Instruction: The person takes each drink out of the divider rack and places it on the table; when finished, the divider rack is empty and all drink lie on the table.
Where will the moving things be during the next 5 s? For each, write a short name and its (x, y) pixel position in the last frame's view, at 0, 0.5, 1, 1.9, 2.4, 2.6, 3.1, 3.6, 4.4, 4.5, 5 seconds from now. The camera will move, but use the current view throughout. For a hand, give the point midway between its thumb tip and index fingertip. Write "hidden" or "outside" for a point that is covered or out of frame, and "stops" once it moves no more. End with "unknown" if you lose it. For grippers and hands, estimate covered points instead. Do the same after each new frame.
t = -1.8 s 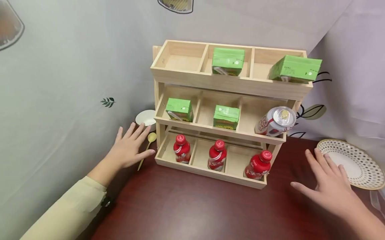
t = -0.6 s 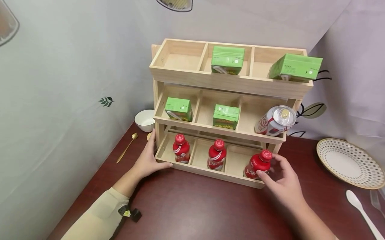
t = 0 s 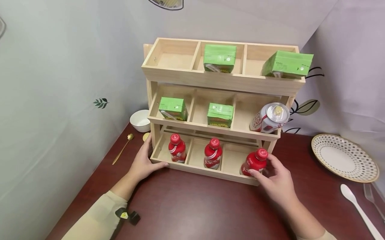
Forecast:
red plastic drink bottle: (254, 163) (258, 163) (275, 162) (287, 160) (289, 154) (289, 150) (289, 142) (288, 134) (289, 128) stops
right hand: (254, 165) (260, 163) (280, 161) (289, 159) (290, 153) (290, 149) (290, 140) (288, 133) (288, 126) (288, 126) (290, 130)

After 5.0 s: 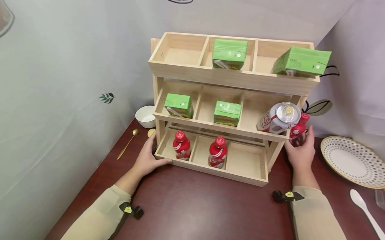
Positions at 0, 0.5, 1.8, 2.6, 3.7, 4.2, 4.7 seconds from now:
red plastic drink bottle: (218, 153) (218, 153) (218, 153) (218, 153) (217, 154) (221, 154) (229, 154)
right hand: (299, 131) (304, 137) (247, 170) (220, 160) (214, 156) (220, 156) (230, 158)

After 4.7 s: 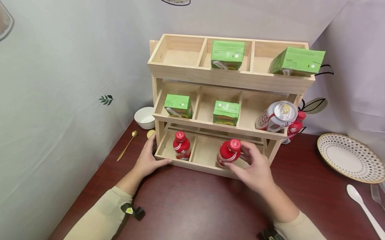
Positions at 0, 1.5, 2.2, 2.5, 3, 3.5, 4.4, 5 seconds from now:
red plastic drink bottle: (228, 153) (328, 142) (317, 146) (316, 147) (315, 141) (313, 134) stops
right hand: (230, 157) (337, 143) (322, 143) (320, 145) (319, 138) (318, 132) (319, 132) (326, 135)

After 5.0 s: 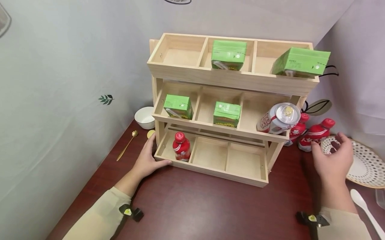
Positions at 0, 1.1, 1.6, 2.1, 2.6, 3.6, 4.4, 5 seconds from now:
right hand: (330, 138) (294, 156) (261, 164) (238, 162) (215, 159) (186, 151) (177, 147) (178, 150)

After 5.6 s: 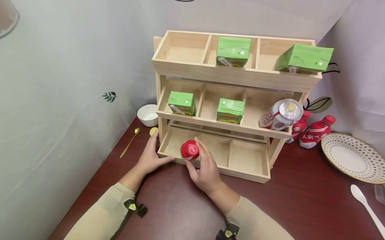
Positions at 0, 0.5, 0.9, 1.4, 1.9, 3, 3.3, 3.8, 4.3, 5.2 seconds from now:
red plastic drink bottle: (189, 149) (198, 157) (215, 160) (244, 161) (273, 162) (299, 165) (296, 165) (297, 160) (296, 157) (296, 144)
right hand: (188, 152) (198, 160) (215, 164) (245, 164) (274, 167) (302, 167) (299, 166) (299, 162) (298, 157) (296, 144)

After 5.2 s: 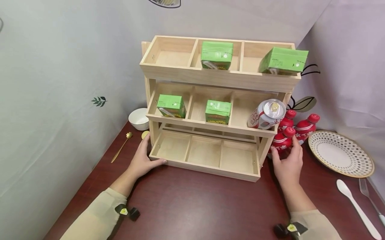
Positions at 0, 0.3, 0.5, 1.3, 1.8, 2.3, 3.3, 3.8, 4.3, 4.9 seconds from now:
red plastic drink bottle: (282, 142) (282, 138) (282, 138) (276, 137) stops
white and red drink can: (266, 115) (266, 115) (266, 115) (266, 115) (266, 115) (266, 115) (281, 115) hidden hidden (322, 126)
right hand: (284, 142) (283, 140) (284, 139) (288, 127) (274, 116) (267, 114) (285, 117) unknown

